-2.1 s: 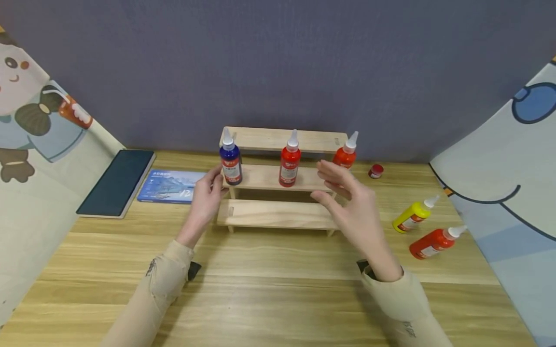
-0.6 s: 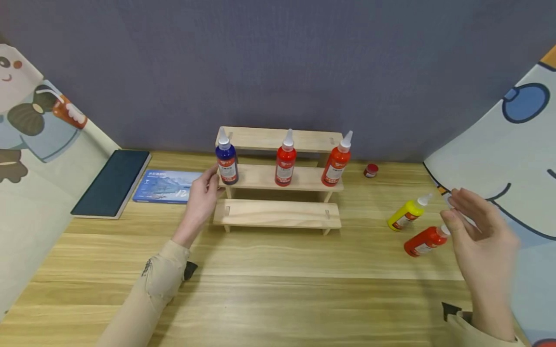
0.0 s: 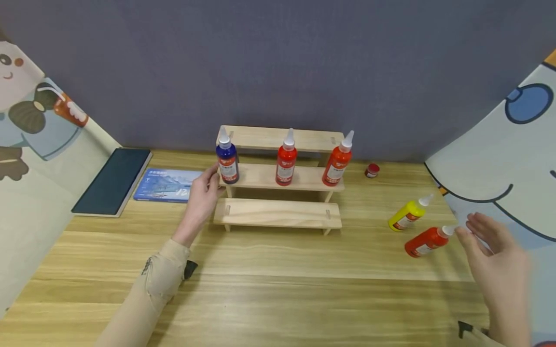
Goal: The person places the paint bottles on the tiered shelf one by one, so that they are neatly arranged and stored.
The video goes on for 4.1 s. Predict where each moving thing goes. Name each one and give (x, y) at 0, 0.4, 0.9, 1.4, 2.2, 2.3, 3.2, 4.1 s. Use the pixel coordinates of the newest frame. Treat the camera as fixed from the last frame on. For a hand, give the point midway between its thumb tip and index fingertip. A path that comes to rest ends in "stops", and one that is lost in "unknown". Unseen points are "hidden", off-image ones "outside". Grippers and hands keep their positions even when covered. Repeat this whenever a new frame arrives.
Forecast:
orange-red paint bottle: (428, 242) (428, 242) (429, 241) (429, 241) (426, 235) (424, 234) (409, 217) (375, 202)
right hand: (476, 220) (454, 232) (439, 239) (442, 239) (442, 233) (440, 232) (421, 216) (387, 197)

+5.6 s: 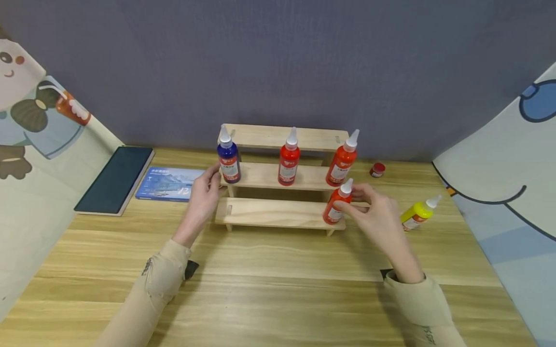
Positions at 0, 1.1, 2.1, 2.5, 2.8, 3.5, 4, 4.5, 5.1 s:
right hand: (344, 198) (347, 199) (418, 179) (451, 181) (451, 191) (434, 207) (429, 212) (427, 212) (424, 212)

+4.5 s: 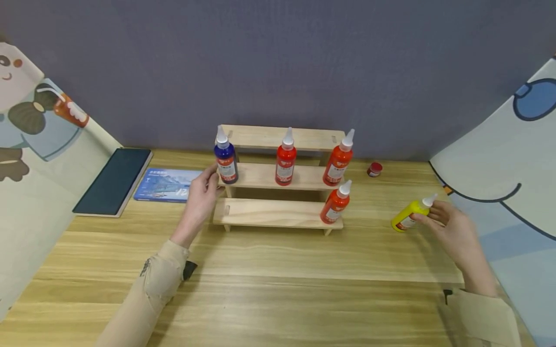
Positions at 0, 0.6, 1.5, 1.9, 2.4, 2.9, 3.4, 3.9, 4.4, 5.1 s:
yellow paint bottle: (412, 215) (412, 215) (415, 218) (406, 222) (385, 224) (349, 223) (311, 217) (291, 212) (284, 205) (284, 204)
right hand: (423, 210) (421, 211) (429, 212) (418, 218) (395, 221) (355, 216) (315, 210) (292, 205) (283, 200) (282, 198)

